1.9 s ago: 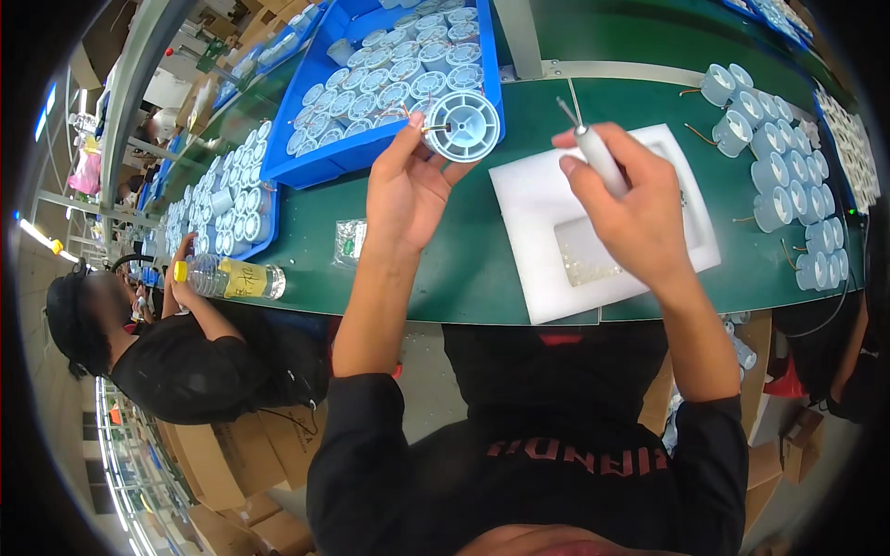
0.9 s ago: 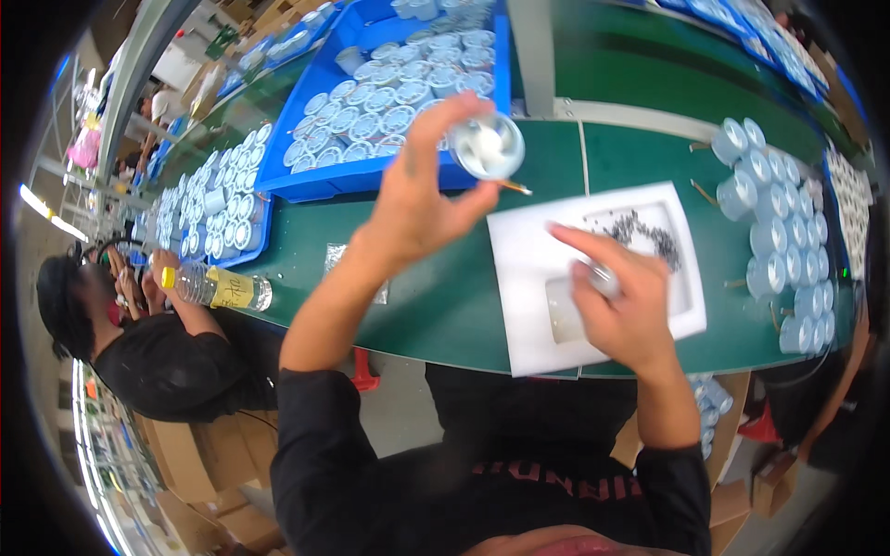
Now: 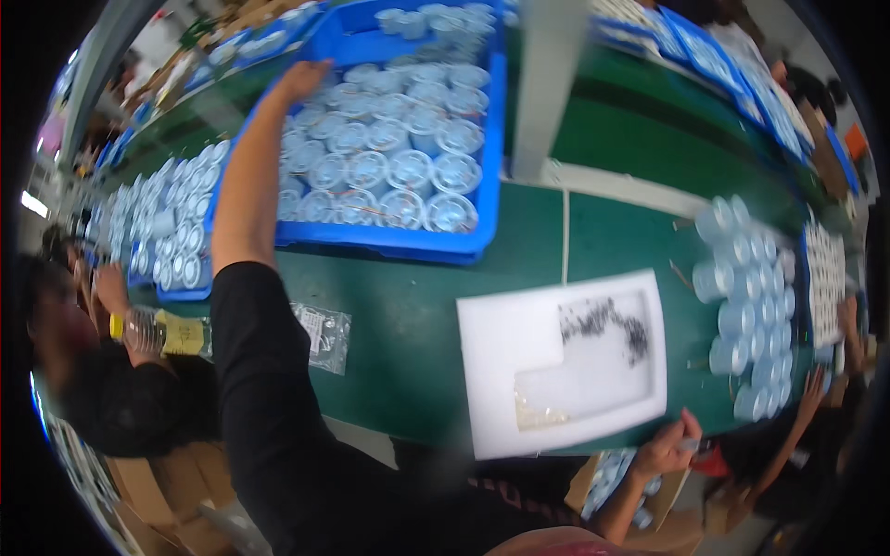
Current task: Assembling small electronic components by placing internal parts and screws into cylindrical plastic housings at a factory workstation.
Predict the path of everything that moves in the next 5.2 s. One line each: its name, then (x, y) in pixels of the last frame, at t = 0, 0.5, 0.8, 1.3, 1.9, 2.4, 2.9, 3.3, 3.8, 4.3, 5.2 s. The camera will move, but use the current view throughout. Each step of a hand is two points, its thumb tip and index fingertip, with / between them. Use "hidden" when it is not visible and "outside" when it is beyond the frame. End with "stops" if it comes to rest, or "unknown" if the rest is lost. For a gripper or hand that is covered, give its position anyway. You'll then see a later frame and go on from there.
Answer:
white pen-shaped tool with metal tip: (690, 446) (732, 355) (721, 377) (710, 397) (623, 402) (621, 403) (689, 364) (681, 366) (677, 373) (636, 330) (589, 369)
light blue cylindrical fan housing: (729, 356) (727, 351) (671, 404) (528, 326) (514, 354) (507, 351) (505, 325) (499, 326) (499, 330) (511, 322) (521, 322)
left hand: (328, 61)/(320, 75) (399, 144)/(416, 115) (620, 408)/(659, 354) (544, 328)/(550, 291) (532, 338)/(535, 307) (514, 327)/(519, 297) (497, 315)/(495, 285) (493, 314)/(488, 293) (485, 322)/(491, 295) (494, 308)/(499, 286) (491, 291)/(506, 286)
right hand: (681, 422)/(682, 414) (725, 357)/(735, 352) (706, 381)/(690, 384) (725, 411)/(709, 342) (581, 403)/(595, 393) (581, 399)/(597, 391) (661, 351)/(667, 352) (648, 352)/(657, 356) (652, 365)/(652, 365) (614, 348)/(655, 310) (574, 373)/(609, 378)

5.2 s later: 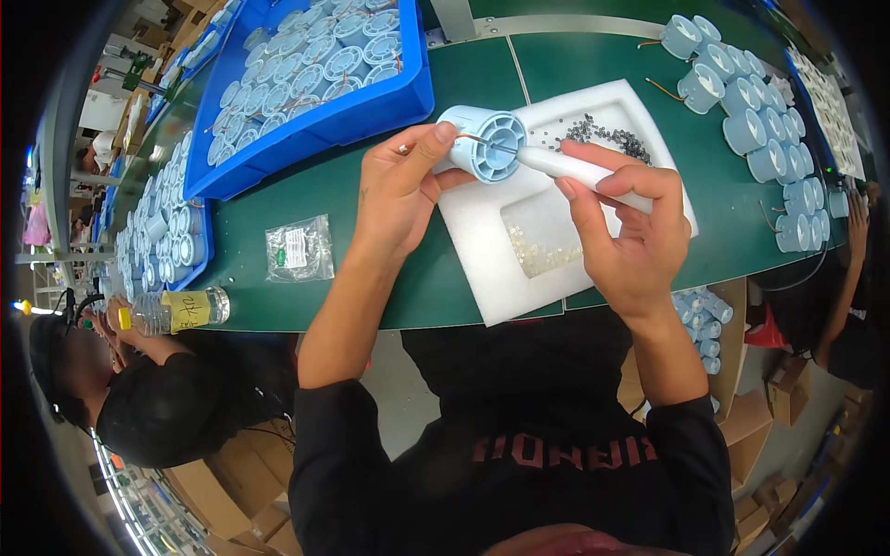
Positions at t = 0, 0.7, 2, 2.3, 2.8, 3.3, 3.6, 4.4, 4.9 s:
white pen-shaped tool with metal tip: (577, 172) (521, 170) (765, 292) (766, 288) (740, 136) (739, 193) (704, 197) (636, 228) (633, 195)
light blue cylindrical fan housing: (481, 143) (445, 129) (233, 51) (255, 48) hidden hidden hidden hidden hidden
light blue cylindrical fan housing: (744, 131) (744, 131) (744, 131) (744, 131) (737, 128) (667, 185) (496, 177) (491, 216) (454, 210)
left hand: (443, 127)/(465, 125) (425, 137)/(428, 119) (244, 48)/(221, 48) (256, 56)/(241, 70) (270, 33)/(266, 9) (648, 187)/(668, 132) (478, 153)/(520, 132) (522, 204)/(546, 178) (416, 162)/(440, 148)
right hand: (563, 185)/(605, 176) (517, 199)/(516, 161) (748, 269)/(744, 252) (755, 268)/(752, 252) (745, 148)/(742, 131) (709, 173)/(688, 148) (705, 182)/(691, 127) (596, 231)/(597, 222) (604, 206)/(595, 171)

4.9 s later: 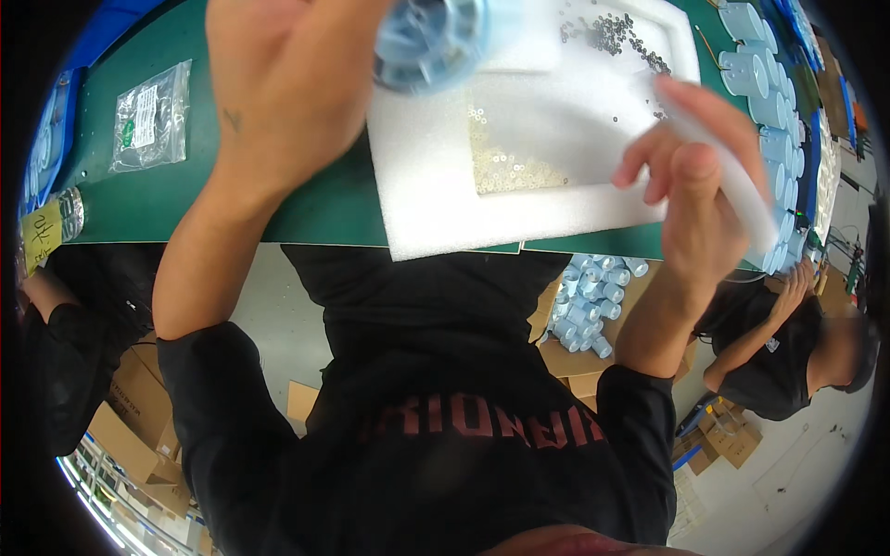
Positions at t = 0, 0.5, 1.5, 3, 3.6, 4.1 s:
white pen-shaped tool with metal tip: (716, 160) (600, 77) (617, 107) (688, 172) (697, 180) (694, 154)
light blue cylindrical fan housing: (434, 39) (389, 10) (393, 6) (409, 19) (392, 18) (419, 58)
left hand: outside outside outside outside outside (434, 69)/(433, 31)
right hand: (677, 150)/(661, 91) (540, 120)/(586, 53) (580, 122)/(608, 99) (637, 152)/(649, 142) (639, 157)/(649, 150) (651, 131)/(663, 128)

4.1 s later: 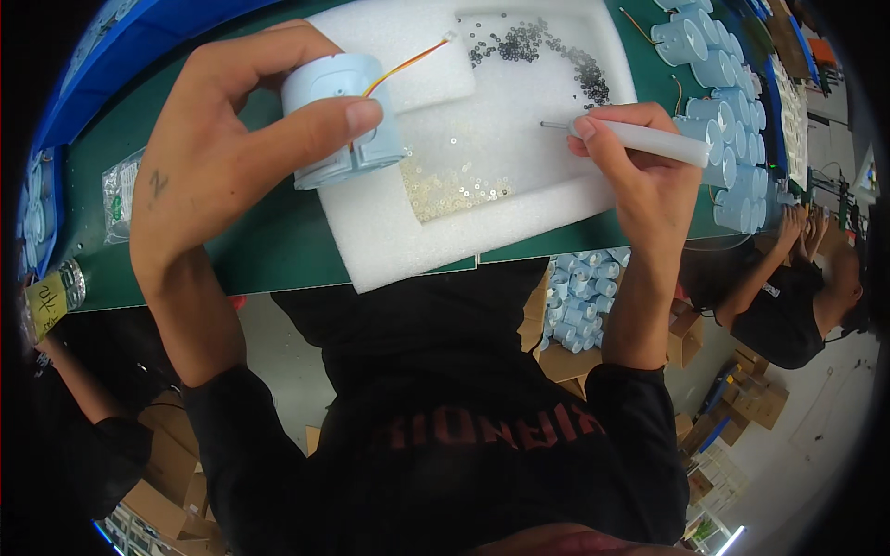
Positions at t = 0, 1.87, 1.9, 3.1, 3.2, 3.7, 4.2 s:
white pen-shaped tool with metal tip: (633, 138) (458, 108) (426, 106) (571, 116) (630, 160) (671, 242) (678, 248)
light blue cylindrical fan housing: (342, 120) (353, 8) (349, 14) (369, 10) outside hidden hidden
left hand: (355, 127)/(356, 88) (362, 57)/outside (360, 67)/outside (366, 64)/outside (374, 55)/outside unknown
right hand: (584, 127)/(598, 120) (489, 98)/(420, 31) (469, 102)/(393, 42) (533, 122)/(498, 70) (590, 133)/(574, 90) (655, 218)/(653, 202) (670, 227)/(672, 212)

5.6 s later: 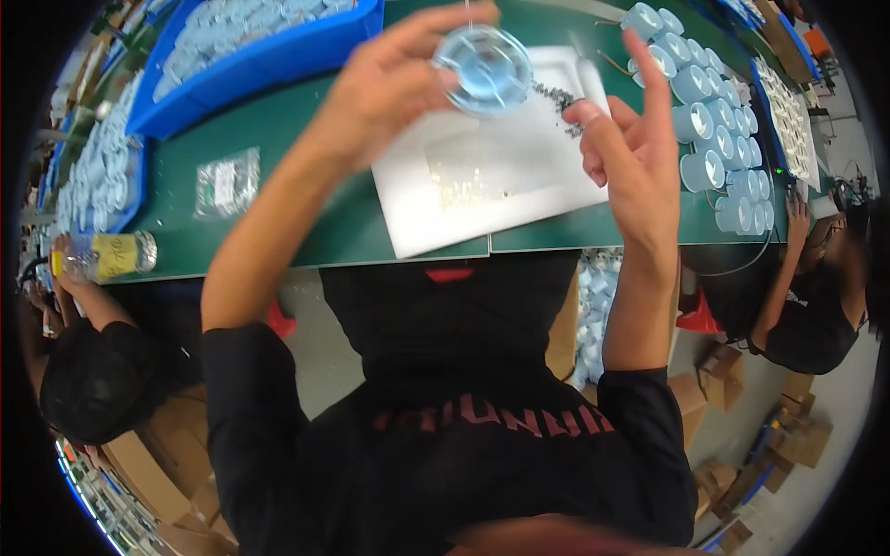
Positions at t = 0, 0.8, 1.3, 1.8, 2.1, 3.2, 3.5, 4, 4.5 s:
white pen-shaped tool with metal tip: hidden (559, 133) (558, 140) (565, 130) (564, 136) (633, 127) (634, 130) (516, 140) (454, 121)
light blue cylindrical fan housing: (484, 69) (418, 103) (410, 102) (415, 102) (413, 102) (396, 103) (415, 94) (438, 93) (423, 86)
left hand: (451, 70)/(479, 26) (428, 77)/(415, 50) (400, 45)/(413, 50) (402, 50)/(414, 53) (403, 50)/(413, 54) (355, 78)/(363, 55) (355, 68)/(378, 62) (376, 55)/(403, 63) (378, 59)/(389, 71)
right hand: (587, 104)/(585, 78) (520, 156)/(525, 135) (516, 163)/(520, 144) (524, 147)/(529, 134) (519, 153)/(527, 136) (592, 127)/(602, 125) (597, 132)/(604, 122) (493, 146)/(523, 113) (457, 139)/(456, 107)

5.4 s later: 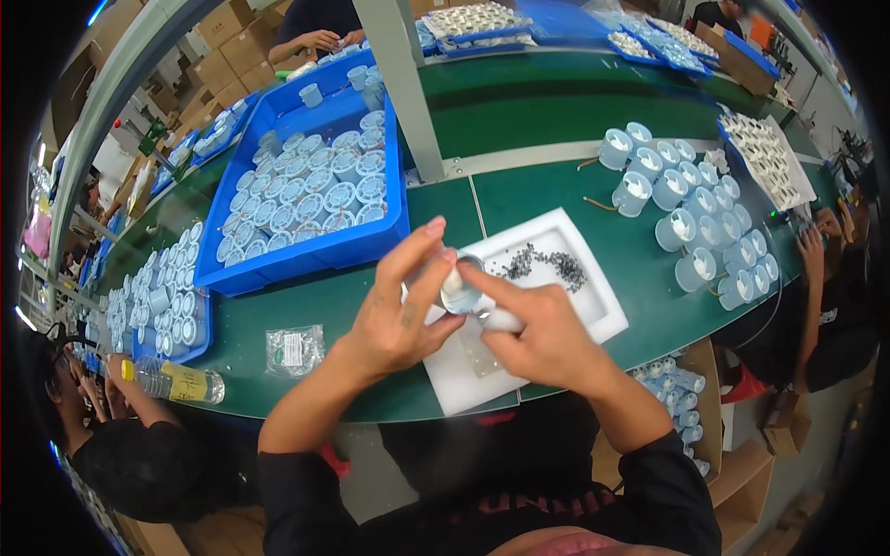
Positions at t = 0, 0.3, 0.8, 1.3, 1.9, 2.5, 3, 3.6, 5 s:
white pen-shaped tool with metal tip: (501, 320) (610, 289) (546, 332) (516, 345) (704, 267) (669, 269) (600, 245) (595, 250) (607, 272)
light blue cylindrical fan housing: (456, 282) (327, 128) (334, 107) (320, 99) hidden hidden hidden hidden hidden
light blue cylindrical fan housing: (695, 270) (695, 270) (695, 270) (695, 270) (692, 267) (604, 289) (446, 270) stops
left hand: (457, 304)/(452, 250) (335, 126)/(308, 106) (340, 104)/(326, 90) (340, 115)/(323, 108) (323, 132)/(318, 104) (575, 324)/(587, 248) (456, 275)/(446, 232) stops
right hand: (494, 332)/(467, 274) (602, 306)/(596, 266) (557, 344)/(569, 282) (517, 362)/(543, 300) (688, 269)/(691, 246) (650, 270)/(632, 275) (584, 264)/(589, 214) (574, 263)/(587, 252) (582, 270)/(580, 263)

